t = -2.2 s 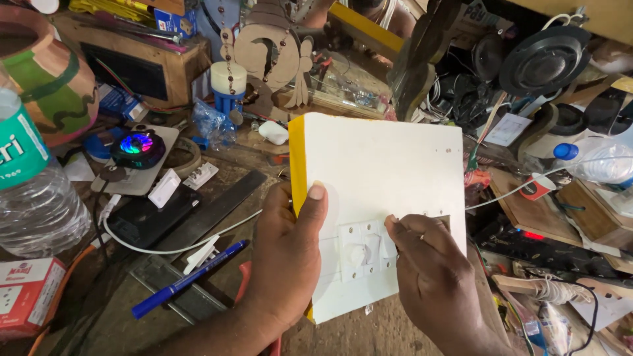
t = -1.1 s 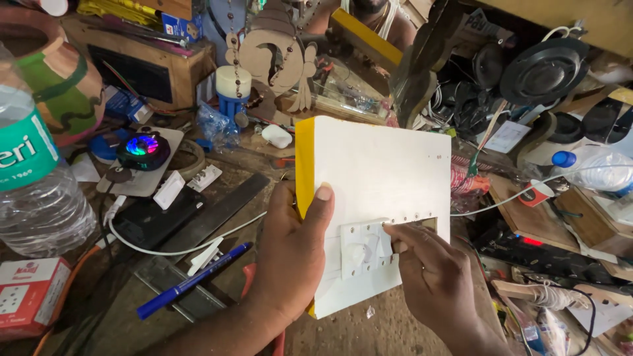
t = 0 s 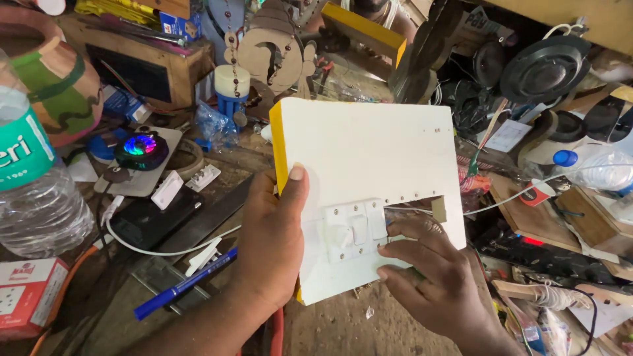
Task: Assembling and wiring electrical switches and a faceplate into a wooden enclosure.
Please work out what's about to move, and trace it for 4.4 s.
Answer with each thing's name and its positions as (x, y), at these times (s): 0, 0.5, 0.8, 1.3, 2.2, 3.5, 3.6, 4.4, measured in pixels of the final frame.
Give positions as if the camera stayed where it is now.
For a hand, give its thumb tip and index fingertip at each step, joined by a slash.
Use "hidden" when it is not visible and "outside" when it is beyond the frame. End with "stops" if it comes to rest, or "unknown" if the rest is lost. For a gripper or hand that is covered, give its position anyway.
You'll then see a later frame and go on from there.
yellow-edged wooden switch box with white faceplate: (368, 195) (362, 188) (360, 177) (370, 176) (413, 171) (364, 168) (375, 178) (292, 119)
white rocker switch: (377, 224) (371, 218) (363, 205) (357, 201) (364, 206) (357, 200) (357, 199) (278, 145)
left hand: (297, 172)/(305, 178) (287, 167)/(298, 176) (270, 154)/(289, 165) (328, 188)/(289, 119) (341, 268)/(373, 221) (352, 258)/(340, 206) (344, 254)/(342, 207) (253, 168)/(268, 144)
right hand: (384, 271)/(388, 250) (375, 284)/(385, 246) (460, 210)/(493, 180) (484, 206)/(451, 192) (556, 211)/(504, 192) (372, 11)/(369, 12) (356, 38)/(365, 18) (374, 285)/(370, 278)

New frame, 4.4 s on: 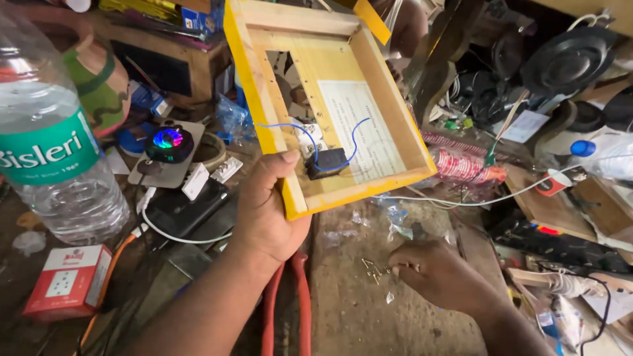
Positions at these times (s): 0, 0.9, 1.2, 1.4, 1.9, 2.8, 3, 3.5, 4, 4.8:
yellow-edged wooden switch box with white faceplate: (324, 107) (351, 116) (378, 146) (404, 171) (432, 202) stops
white rocker switch: (310, 133) (330, 144) (356, 166) (381, 190) (407, 227) stops
left hand: (287, 157)/(299, 133) (309, 169)/(318, 147) (343, 189)/(360, 160) (367, 213)/(380, 185) (397, 252)/(399, 223) (395, 253)/(394, 227) (397, 256)/(397, 224) (396, 256)/(395, 225) (396, 260)/(393, 225) (398, 261)/(393, 226)
right hand: (399, 272)/(395, 265) (409, 259)/(407, 257) (475, 237)/(480, 233) (472, 235)/(475, 221) (432, 242)/(430, 230) (422, 241)/(422, 231) (423, 240)/(425, 231) (427, 244)/(422, 231) (430, 243)/(422, 229) (424, 238)/(426, 229)

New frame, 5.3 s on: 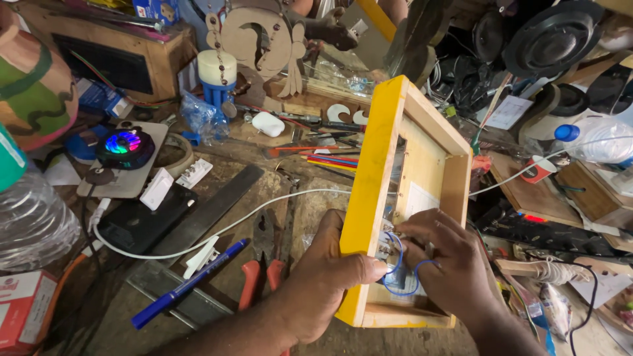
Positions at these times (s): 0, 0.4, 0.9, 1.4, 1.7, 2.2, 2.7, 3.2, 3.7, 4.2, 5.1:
right hand: (405, 247)/(405, 231) (405, 244)/(407, 232) (405, 252)/(415, 241) (410, 256)/(406, 235) (430, 257)/(411, 250) (427, 254)/(410, 245) (428, 257)/(411, 240) (426, 257)/(410, 242) (424, 257)/(408, 247) (427, 262)/(409, 250) (422, 256)/(406, 233)

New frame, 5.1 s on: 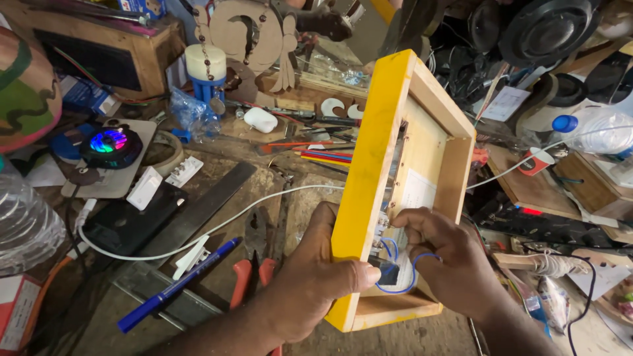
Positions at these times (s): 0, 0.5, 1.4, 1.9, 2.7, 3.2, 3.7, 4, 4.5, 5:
yellow-edged wooden switch box with white faceplate: (402, 190) (399, 190) (402, 189) (407, 191) (291, 119) (304, 123) (348, 152) (383, 189) (399, 208) (401, 209)
white rocker switch: (381, 222) (380, 220) (380, 221) (379, 226) (280, 142) (291, 152) (328, 180) (358, 211) hidden hidden
left hand: (369, 272)/(366, 225) (366, 271)/(363, 225) (365, 275)/(366, 218) (356, 288)/(372, 215) (251, 179)/(271, 138) (267, 186)/(290, 148) (312, 219)/(340, 177) (347, 252)/(370, 215) (361, 274)/(379, 231) (363, 275)/(385, 234)
right hand: (415, 249)/(400, 227) (414, 250)/(399, 234) (413, 252)/(398, 226) (415, 261)/(398, 229) (383, 264)/(376, 256) (376, 276)/(373, 268) (471, 212)/(466, 208) (395, 223)/(400, 214) (372, 238)/(377, 229) (372, 239)/(371, 222)

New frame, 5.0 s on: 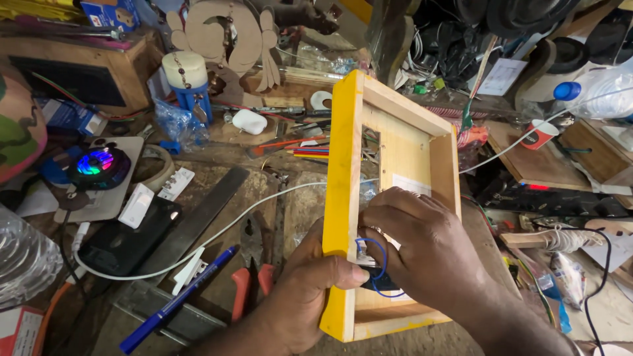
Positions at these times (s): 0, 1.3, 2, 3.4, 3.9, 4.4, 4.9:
yellow-edged wooden switch box with white faceplate: (392, 204) (400, 206) (402, 206) stops
left hand: (356, 278)/(377, 231) (360, 288)/(383, 224) (360, 289)/(385, 223) (364, 294)/(390, 228) (363, 292)/(384, 220) stops
right hand: (365, 238)/(362, 219) (392, 237)/(376, 226) (391, 242)/(377, 229) (399, 251)/(378, 239) (398, 243)/(387, 235) (391, 242)/(380, 226) (390, 241)/(379, 223)

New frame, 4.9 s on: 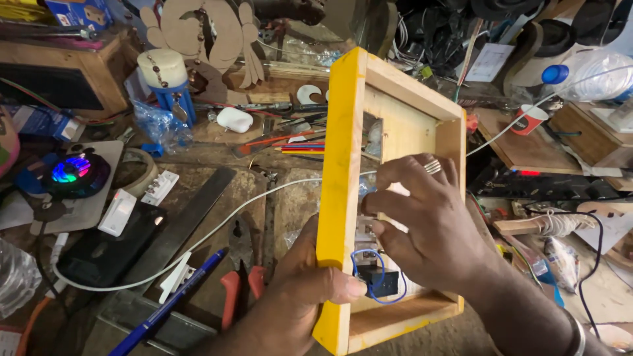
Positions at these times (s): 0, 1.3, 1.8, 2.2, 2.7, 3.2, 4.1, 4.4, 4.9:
yellow-edged wooden switch box with white faceplate: (392, 200) (391, 200) (391, 199) (391, 199) (389, 199) (390, 198) (388, 201) (387, 200) (380, 191)
left hand: (350, 289)/(371, 213) (347, 286)/(372, 209) (345, 287)/(369, 214) (345, 289)/(369, 214) (343, 285)/(361, 217) (347, 287)/(365, 213) (342, 287)/(368, 212) (340, 283)/(364, 209) (324, 260)/(356, 204)
right hand: (378, 234)/(365, 216) (365, 248)/(354, 230) (364, 239)/(355, 235) (358, 239)/(360, 221) (353, 241)/(357, 225) (356, 244)/(350, 223) (360, 246)/(345, 227) (358, 239)/(356, 214) (395, 198)/(398, 186)

